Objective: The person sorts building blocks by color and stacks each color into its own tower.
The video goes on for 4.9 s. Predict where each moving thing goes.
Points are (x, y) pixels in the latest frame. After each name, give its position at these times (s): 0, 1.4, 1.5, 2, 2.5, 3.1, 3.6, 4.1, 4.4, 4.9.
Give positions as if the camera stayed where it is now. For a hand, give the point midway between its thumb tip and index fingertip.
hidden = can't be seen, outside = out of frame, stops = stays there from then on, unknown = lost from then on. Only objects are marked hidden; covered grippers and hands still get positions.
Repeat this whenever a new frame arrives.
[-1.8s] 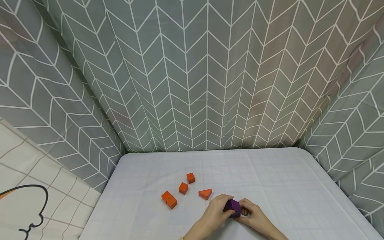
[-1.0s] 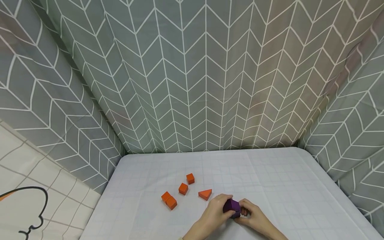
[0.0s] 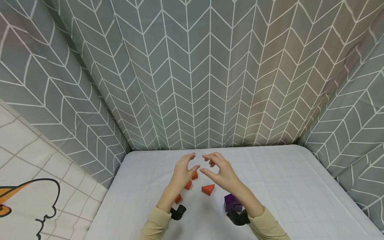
orange cube block: (195, 175) (191, 173) (191, 173) (190, 168) (183, 163) (187, 187) (193, 204) (197, 208) stops
left hand: (196, 162) (192, 176) (192, 175) (190, 170) (182, 165) (187, 190) (192, 207) (197, 210) stops
right hand: (201, 167) (193, 174) (193, 174) (190, 168) (183, 164) (187, 188) (193, 206) (196, 212) stops

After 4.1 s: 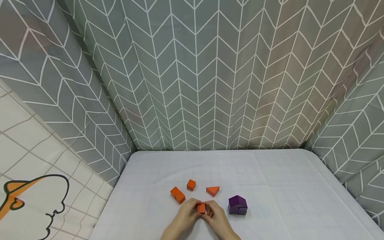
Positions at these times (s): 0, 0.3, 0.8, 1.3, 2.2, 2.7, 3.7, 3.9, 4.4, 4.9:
left hand: (201, 211) (202, 211) (202, 211) (201, 211) (200, 209) (188, 185) (193, 188) (193, 189) (193, 189) (193, 185)

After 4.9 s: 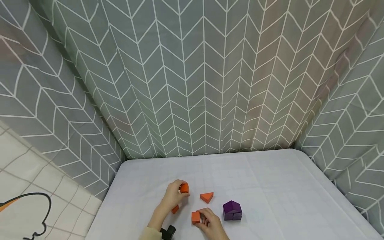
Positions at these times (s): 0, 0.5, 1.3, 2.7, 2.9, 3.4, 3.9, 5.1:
orange cube block: (184, 188) (179, 195) (182, 218) (188, 218) stops
left hand: (187, 192) (182, 198) (185, 222) (192, 223) (192, 223) (193, 223) (192, 222) (172, 208)

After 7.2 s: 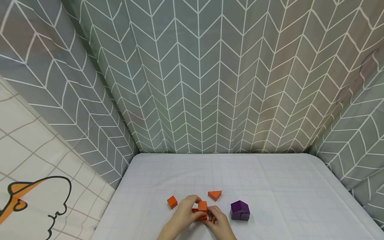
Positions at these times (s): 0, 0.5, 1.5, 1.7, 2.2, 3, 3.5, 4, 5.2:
left hand: (203, 211) (204, 215) (203, 216) (203, 215) (203, 216) (197, 203) (176, 197) (173, 204) (173, 204)

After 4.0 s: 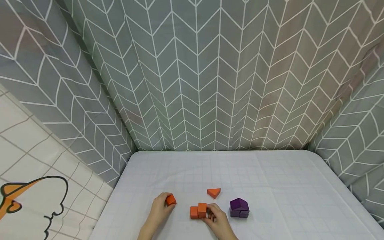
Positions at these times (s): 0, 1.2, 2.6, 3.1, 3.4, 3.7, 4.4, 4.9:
orange cube block: (171, 200) (171, 200) (192, 207) stops
left hand: (172, 203) (172, 203) (194, 211) (196, 211) (196, 211) (196, 211) (195, 209) (203, 190)

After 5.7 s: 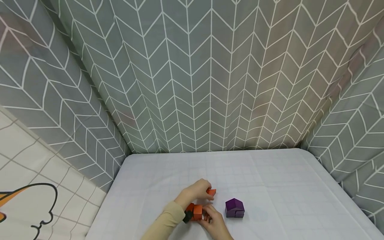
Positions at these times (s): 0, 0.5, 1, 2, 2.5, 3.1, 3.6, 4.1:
orange triangular block: (211, 193) (211, 193) (211, 193) (194, 185) (189, 189) (185, 185) (187, 195) (188, 199)
left hand: (211, 199) (211, 199) (212, 198) (196, 181) (191, 192) (187, 189) (190, 199) (192, 203)

